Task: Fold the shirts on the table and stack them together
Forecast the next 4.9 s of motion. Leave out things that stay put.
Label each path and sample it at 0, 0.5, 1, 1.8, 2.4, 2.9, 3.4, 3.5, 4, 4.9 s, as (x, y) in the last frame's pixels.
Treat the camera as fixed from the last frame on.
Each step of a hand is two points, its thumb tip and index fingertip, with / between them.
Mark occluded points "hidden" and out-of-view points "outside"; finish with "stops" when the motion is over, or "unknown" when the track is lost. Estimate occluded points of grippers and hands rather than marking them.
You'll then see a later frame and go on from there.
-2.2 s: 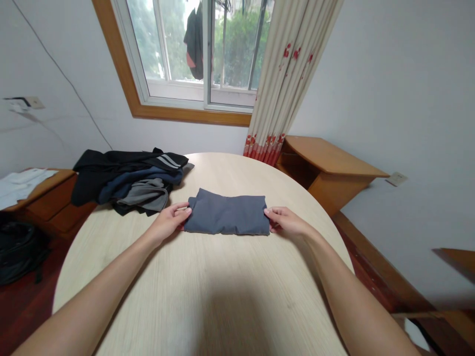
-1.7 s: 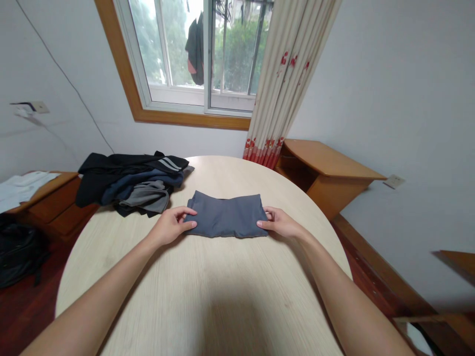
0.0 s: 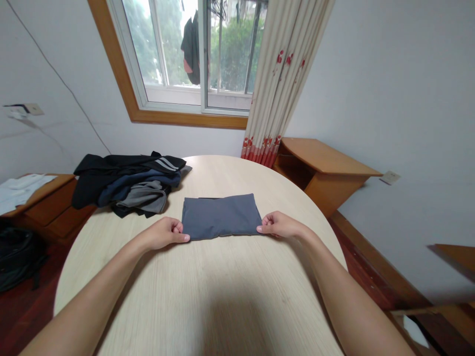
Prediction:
folded blue-gray shirt: (221, 217) (221, 217) (222, 221) (222, 222) (222, 222) (222, 219) (224, 218) (222, 216) (220, 215) (229, 232)
left hand: (192, 239)/(175, 236) (190, 236)/(171, 233) (185, 251)/(170, 244) (190, 216)/(177, 226) (190, 208)/(190, 202) (192, 208)/(190, 200) (215, 226)/(216, 208) (219, 231)/(221, 214) (207, 221)/(203, 205) (224, 237)/(221, 216)
right hand: (255, 231)/(268, 231) (257, 228)/(272, 227) (262, 238)/(275, 234) (252, 211)/(265, 217) (248, 204)/(246, 198) (248, 204)/(248, 195) (234, 213)/(235, 197) (224, 224)/(222, 206) (231, 217)/(234, 202) (219, 230)/(217, 213)

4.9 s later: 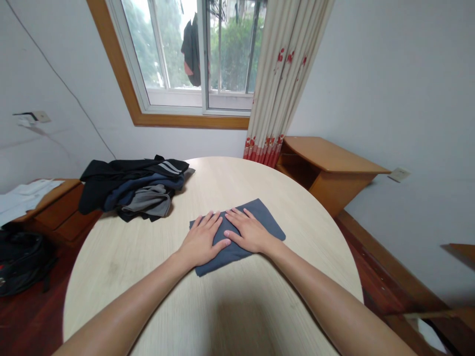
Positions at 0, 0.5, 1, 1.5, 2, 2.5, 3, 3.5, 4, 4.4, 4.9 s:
folded blue-gray shirt: (234, 235) (231, 237) (231, 237) (233, 236) (236, 229) (230, 218) (230, 219) (229, 219) (240, 206) (288, 188) (293, 187)
left hand: (229, 240)/(226, 218) (221, 237)/(217, 219) (219, 234)/(215, 214) (218, 235)/(216, 218) (226, 259)/(234, 233) (209, 232)/(216, 217) (204, 225)/(204, 211) (196, 219)/(193, 209) (200, 222)/(199, 210) (201, 229)/(201, 219) (201, 230)/(201, 219)
right hand: (224, 233)/(221, 215) (235, 221)/(234, 209) (241, 219)/(238, 208) (251, 211)/(249, 204) (241, 219)/(238, 210) (233, 229)/(231, 214) (244, 221)/(242, 208) (241, 227)/(240, 212) (247, 224)/(246, 206) (277, 195)/(287, 189) (280, 196)/(285, 189)

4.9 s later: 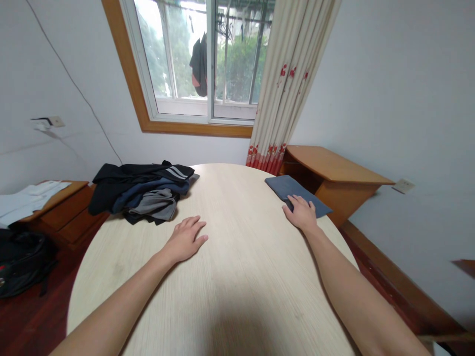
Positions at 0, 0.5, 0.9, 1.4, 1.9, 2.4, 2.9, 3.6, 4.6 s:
black polo shirt with striped sleeve: (137, 175) (137, 175) (137, 175) (137, 175) (137, 177) (136, 177) (166, 196) (166, 203) (223, 244)
left hand: (205, 235)/(205, 224) (205, 235)/(205, 224) (204, 229)/(204, 222) (168, 204)/(163, 193) (146, 195)/(133, 183) (137, 191)/(130, 186) (228, 252)/(230, 227) (167, 207)/(171, 204) (206, 229)/(204, 215)
right hand: (283, 204)/(288, 197) (279, 206)/(281, 199) (272, 209)/(274, 198) (254, 222)/(250, 212) (254, 221)/(250, 212) (253, 221)/(250, 212) (252, 220)/(249, 207) (246, 223)/(242, 215) (243, 222)/(238, 211)

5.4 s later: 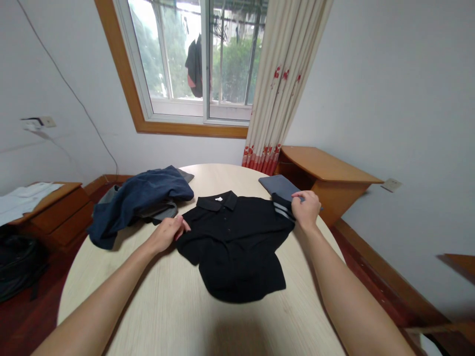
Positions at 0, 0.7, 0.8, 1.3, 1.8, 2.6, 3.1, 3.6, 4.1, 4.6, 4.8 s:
navy blue shirt: (139, 198) (139, 198) (136, 196) (141, 195) (141, 191) (135, 188) stops
gray shirt: (162, 212) (164, 209) (165, 209) (166, 208) (162, 204) (150, 206) stops
left hand: (186, 216)/(180, 239) (180, 211)/(180, 208) (176, 209)/(178, 200) (168, 210)/(166, 195) (163, 207)/(161, 193) (181, 230)/(172, 231) (181, 216)/(175, 218) (166, 198)/(164, 201) (195, 224)/(201, 213) (139, 194)/(140, 190) (182, 208)/(187, 209)
right hand: (296, 198)/(291, 197) (269, 211)/(267, 203) (269, 211)/(267, 203) (268, 212)/(266, 204) (268, 213)/(267, 202) (269, 213)/(262, 206) (291, 200)/(296, 189) (256, 215)/(254, 210) stops

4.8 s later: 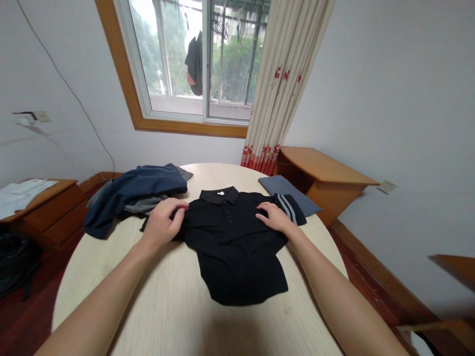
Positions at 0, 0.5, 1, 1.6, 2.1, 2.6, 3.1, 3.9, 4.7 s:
black polo shirt with striped sleeve: (235, 243) (235, 245) (235, 278) (235, 279) (237, 266) (244, 248) (235, 236) (233, 236) (233, 240)
left hand: (183, 208)/(187, 209) (198, 233)/(196, 235) (193, 229)/(186, 233) (188, 222)/(187, 226) (193, 207)/(190, 212) (198, 182)/(198, 183) (229, 217)/(229, 204) (222, 254)/(228, 254) (191, 257)/(194, 246)
right hand: (257, 215)/(256, 209) (259, 216)/(260, 214) (259, 216)/(261, 217) (267, 218)/(264, 215) (276, 196)/(275, 197) (289, 171)/(286, 168) (245, 208)/(244, 195) (258, 240)/(256, 233) (271, 213)/(273, 217)

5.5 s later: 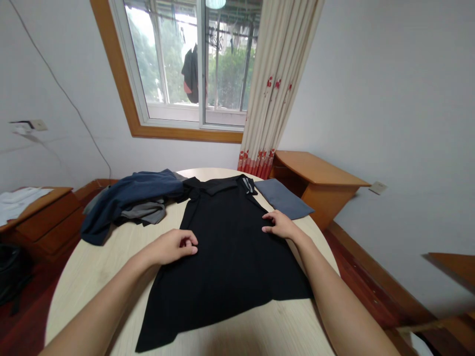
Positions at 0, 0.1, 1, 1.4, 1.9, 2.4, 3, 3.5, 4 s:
black polo shirt with striped sleeve: (228, 252) (227, 253) (238, 276) (231, 268) (230, 270) (230, 271) (230, 274) (229, 266) (228, 258)
left hand: (197, 253)/(195, 250) (189, 239)/(187, 236) (170, 286)/(180, 278) (187, 227)/(189, 218) (180, 222)/(178, 221) (172, 223)/(166, 232) (226, 213)/(218, 218) (216, 202)/(215, 197) (219, 204)/(213, 195)

